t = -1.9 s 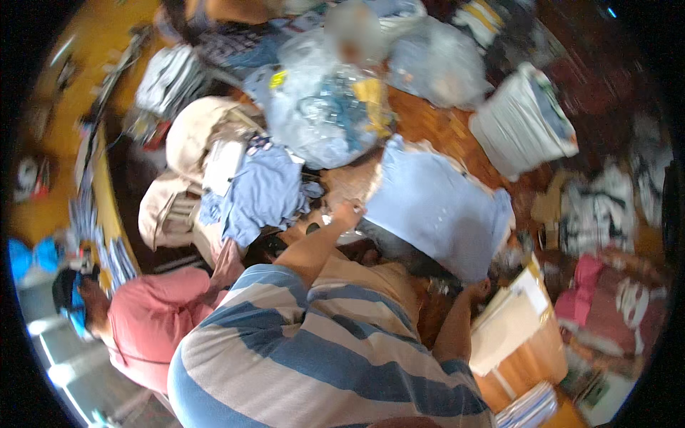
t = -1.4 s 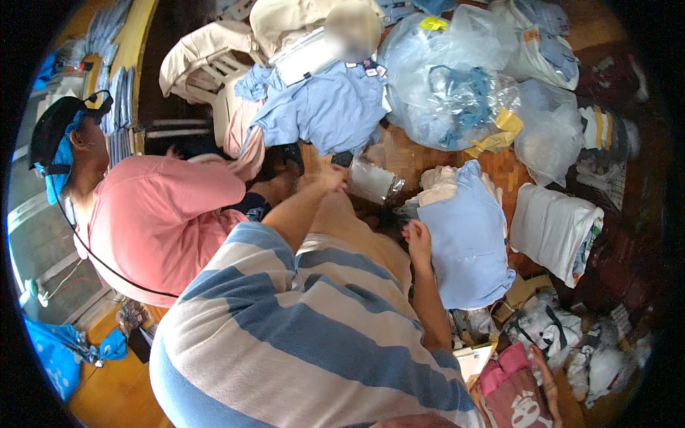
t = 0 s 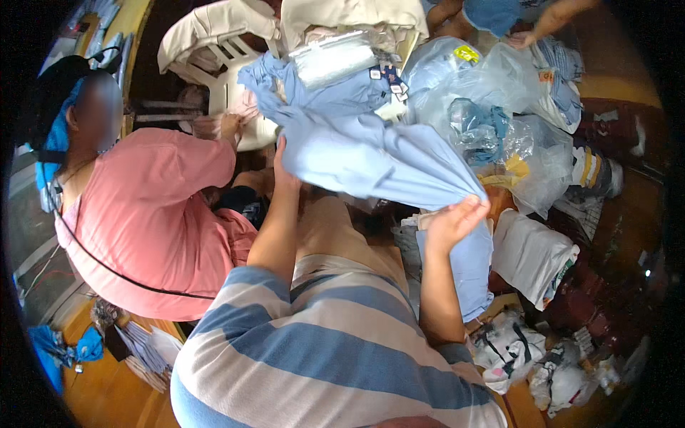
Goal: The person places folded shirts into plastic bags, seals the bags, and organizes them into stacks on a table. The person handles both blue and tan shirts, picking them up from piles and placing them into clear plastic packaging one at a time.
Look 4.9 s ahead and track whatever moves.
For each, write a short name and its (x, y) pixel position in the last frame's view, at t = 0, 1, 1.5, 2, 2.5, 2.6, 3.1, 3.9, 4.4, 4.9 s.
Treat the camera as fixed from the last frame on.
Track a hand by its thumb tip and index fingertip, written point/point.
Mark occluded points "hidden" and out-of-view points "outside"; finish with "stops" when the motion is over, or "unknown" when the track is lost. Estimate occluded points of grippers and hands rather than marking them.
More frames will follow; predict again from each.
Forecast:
light blue shirt: (375, 160) (489, 260) (491, 226) (454, 149) (480, 215) (487, 236) (529, 298) (427, 289) (436, 270) (422, 267)
left hand: (283, 137)/(299, 127) (536, 315)/(527, 307) (551, 283)/(539, 274) (578, 139)/(528, 109) (562, 54)/(548, 33) (562, 90)/(548, 75) (550, 195)/(537, 189) (312, 253)/(319, 249) (379, 208)/(382, 203) (345, 214)/(349, 201)
right hand: (473, 196)/(469, 194) (488, 253)/(476, 233) (454, 252)/(464, 227) (490, 231)/(498, 226) (481, 311)/(488, 308) (489, 330)/(496, 327) (521, 381)/(527, 380) (474, 352)/(493, 354) (483, 332)/(498, 324) (451, 344)/(454, 339)

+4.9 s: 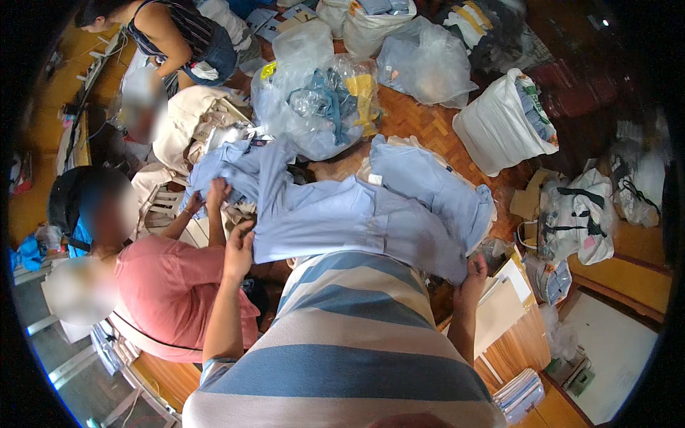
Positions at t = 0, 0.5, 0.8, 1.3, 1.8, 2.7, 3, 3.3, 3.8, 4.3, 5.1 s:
light blue shirt: (359, 223) (373, 233) (426, 149) (442, 187) (421, 196) (412, 188) stops
light blue shirt: hidden hidden hidden hidden (253, 178) (253, 178) (253, 176) (242, 170) (229, 116) (183, 92) (348, 102)
cream shirt: hidden hidden hidden hidden hidden hidden hidden hidden (187, 178) (190, 150) (280, 136)
left hand: (253, 234)/(252, 225) (260, 190)/(268, 190) (336, 59)/(341, 60) (371, 164)/(368, 169) (357, 192)/(355, 192) (230, 204)/(232, 210) (227, 191)/(228, 194) (219, 174)/(220, 179) (171, 111)/(174, 109) (129, 94)/(132, 88) (204, 78)/(205, 74)
right hand: (472, 260)/(479, 254) (500, 248)/(498, 242) (597, 206)/(589, 199) (522, 255)/(526, 262) (507, 255)/(517, 252) (378, 245)/(382, 238) (356, 222)/(362, 216) (326, 212)/(332, 208) (207, 156)/(212, 158) (251, 86)/(227, 100) (397, 103)/(411, 99)

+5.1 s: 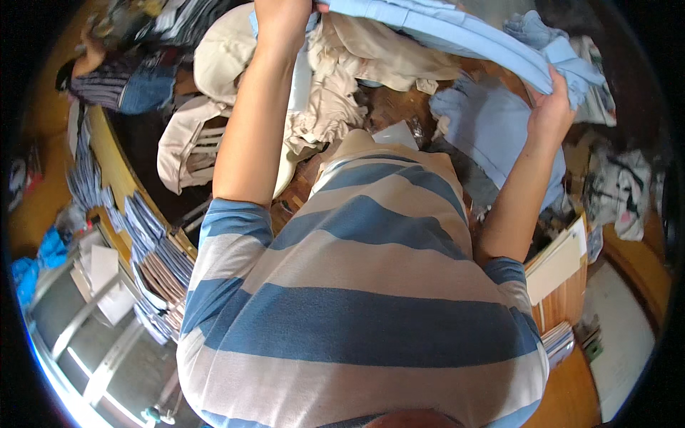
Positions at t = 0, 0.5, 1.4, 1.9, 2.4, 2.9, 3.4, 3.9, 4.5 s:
light blue shirt: (460, 34) (549, 87) (541, 91) (522, 125) (495, 145) (493, 133) stops
cream shirt: (385, 59) (506, 77) (399, 102) (399, 102) (399, 102) (412, 124) (420, 99) (386, 114) (485, 30)
right hand: (551, 65)/(551, 60) (579, 166)/(573, 153) (597, 150)/(592, 148) (565, 186)/(563, 184) (524, 216)/(521, 212) (417, 204)/(421, 204) (420, 208)/(423, 203) (421, 129)/(420, 118) outside/(515, 3)

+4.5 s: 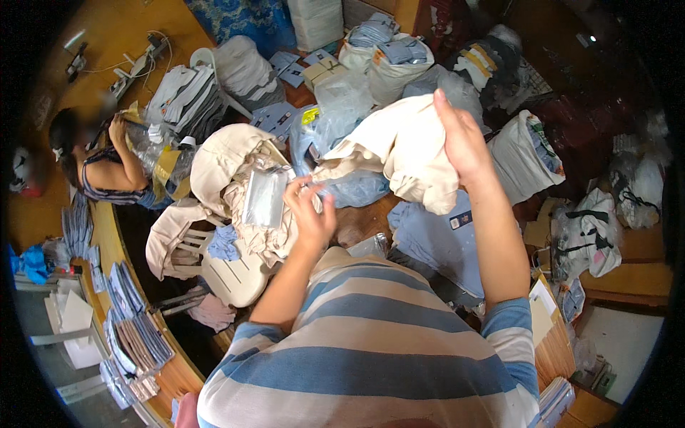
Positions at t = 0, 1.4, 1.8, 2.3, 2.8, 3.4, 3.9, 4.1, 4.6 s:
cream shirt: (407, 148) (512, 218) (599, 252) (594, 308) (585, 255) (595, 293) (501, 263) (455, 245) (426, 234)
left hand: (327, 194)/(317, 184) (377, 193)/(375, 201) (498, 229)/(501, 231) (494, 247)/(504, 265) (445, 198)/(456, 196) (466, 221)/(480, 213) (450, 246)/(452, 251) (440, 233)/(445, 239) (386, 211)/(404, 219)
right hand: (437, 90)/(419, 120) (634, 227)/(626, 227) unknown

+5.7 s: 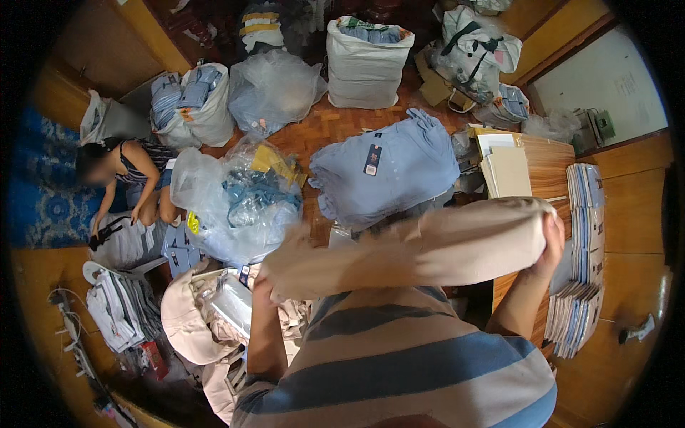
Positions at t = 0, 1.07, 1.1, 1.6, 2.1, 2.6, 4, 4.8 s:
cream shirt: (412, 251) (377, 129) (372, 138) (392, 168) stops
cream shirt: hidden hidden hidden hidden (276, 302) (276, 302) (250, 317) (228, 352)
pack of clear plastic bags: (233, 305) (233, 305) (233, 305) (233, 305) (233, 305) (233, 305) (255, 368) (264, 368)
left hand: (284, 277)/(287, 252) (315, 182)/(320, 185) (317, 197)/(322, 200) (348, 310)/(336, 312) (378, 350)/(375, 354) (287, 331)/(290, 334) (276, 344)/(274, 354) (223, 392)/(221, 389)
right hand: (550, 216)/(532, 204) (460, 121)/(452, 129) (454, 133)/(445, 141) (453, 178)/(453, 183) (401, 181)/(402, 184) (362, 249)/(366, 247) (248, 303)/(252, 295) (204, 290)/(199, 279)

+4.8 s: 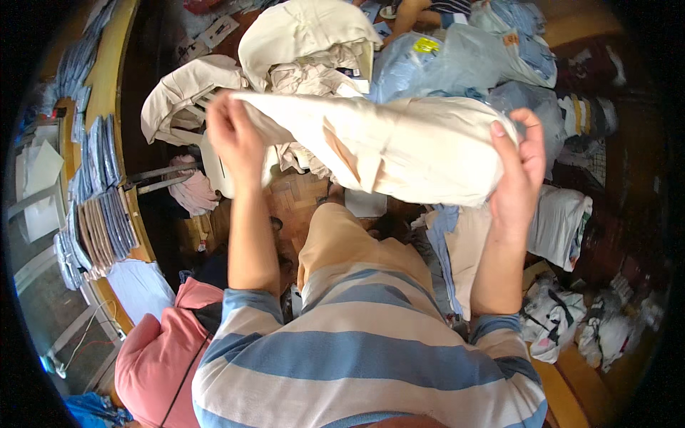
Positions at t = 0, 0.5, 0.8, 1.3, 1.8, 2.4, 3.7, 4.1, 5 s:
cream shirt: (391, 144) (525, 308) (567, 315) (553, 273) (556, 297) (475, 290) (439, 274) (448, 272) (520, 256)
left hand: (234, 100)/(234, 94) (397, 190)/(431, 193) (447, 189)/(450, 179) (462, 169)/(467, 169) (352, 88)/(371, 77) (464, 245)/(463, 251) (358, 156)/(373, 162) (412, 192)/(404, 184) (501, 213)/(493, 212)
right hand: (498, 128)/(503, 118) (573, 257)/(577, 238) (604, 287)/(612, 270) (613, 305)/(622, 293) (603, 329)/(610, 321) (502, 305)/(505, 288) (495, 339)/(495, 326) (457, 343)/(450, 335) (499, 321)/(494, 315)

